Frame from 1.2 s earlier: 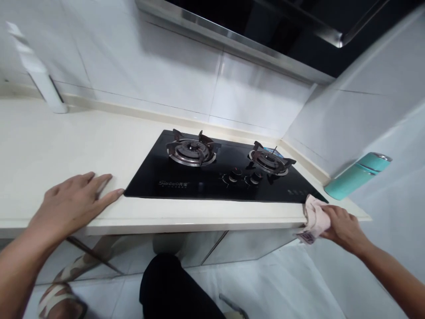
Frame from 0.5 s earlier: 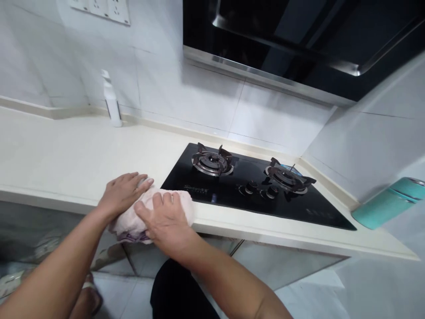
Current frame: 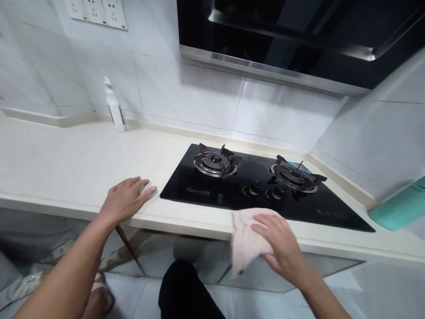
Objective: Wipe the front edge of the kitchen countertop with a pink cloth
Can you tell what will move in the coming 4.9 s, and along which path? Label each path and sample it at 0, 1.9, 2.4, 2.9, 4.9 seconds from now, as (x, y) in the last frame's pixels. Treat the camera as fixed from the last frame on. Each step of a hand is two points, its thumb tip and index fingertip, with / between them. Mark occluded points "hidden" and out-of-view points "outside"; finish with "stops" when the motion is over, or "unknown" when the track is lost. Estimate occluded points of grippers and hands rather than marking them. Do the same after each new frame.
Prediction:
pink cloth with purple trim: (251, 236) (232, 243) (224, 237) (216, 232) (82, 208)
left hand: (151, 189)/(148, 183) (149, 189)/(151, 188) (153, 189)/(153, 188) (157, 191)/(154, 190) (104, 199)/(92, 186)
right hand: (258, 247)/(251, 229) (247, 252)/(232, 244) unknown

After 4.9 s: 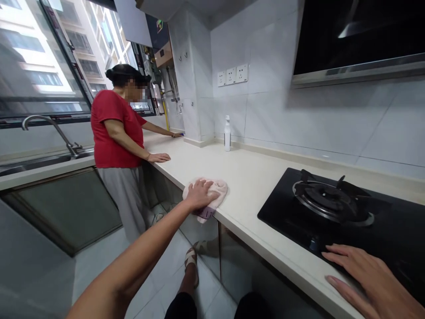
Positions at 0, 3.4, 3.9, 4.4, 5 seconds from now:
pink cloth with purple trim: (207, 197) (215, 207) (194, 185) (256, 233) (275, 256)
left hand: (218, 195)/(213, 184) (218, 202)/(212, 195) (194, 180)/(189, 179) (266, 231)/(257, 219) (257, 253)/(261, 239)

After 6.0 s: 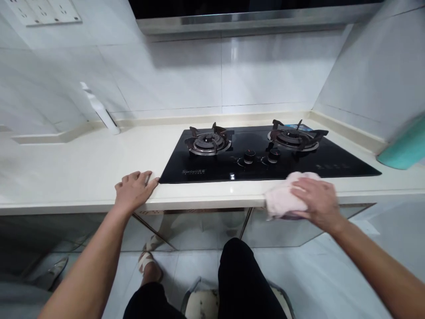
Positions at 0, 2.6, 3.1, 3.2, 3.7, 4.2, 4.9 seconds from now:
pink cloth with purple trim: (289, 197) (208, 203) (353, 194) (372, 187) (275, 194) (188, 203) (228, 204)
right hand: (289, 207)/(289, 192) (208, 214)/(213, 195) (364, 179)/(363, 178) (382, 172)/(382, 176) (273, 177)/(282, 179) (175, 189)/(185, 183) (253, 173)/(250, 172)

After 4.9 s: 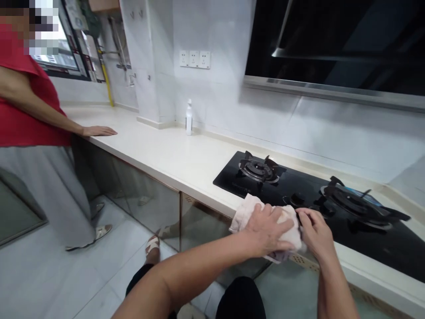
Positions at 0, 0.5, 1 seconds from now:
pink cloth with purple trim: (264, 227) (199, 190) (201, 186)
left hand: (292, 244)/(288, 218) (209, 177)/(204, 168) (208, 175)/(202, 172)
right hand: (301, 210)/(295, 210) (285, 218)/(285, 214) (282, 218)/(283, 213)

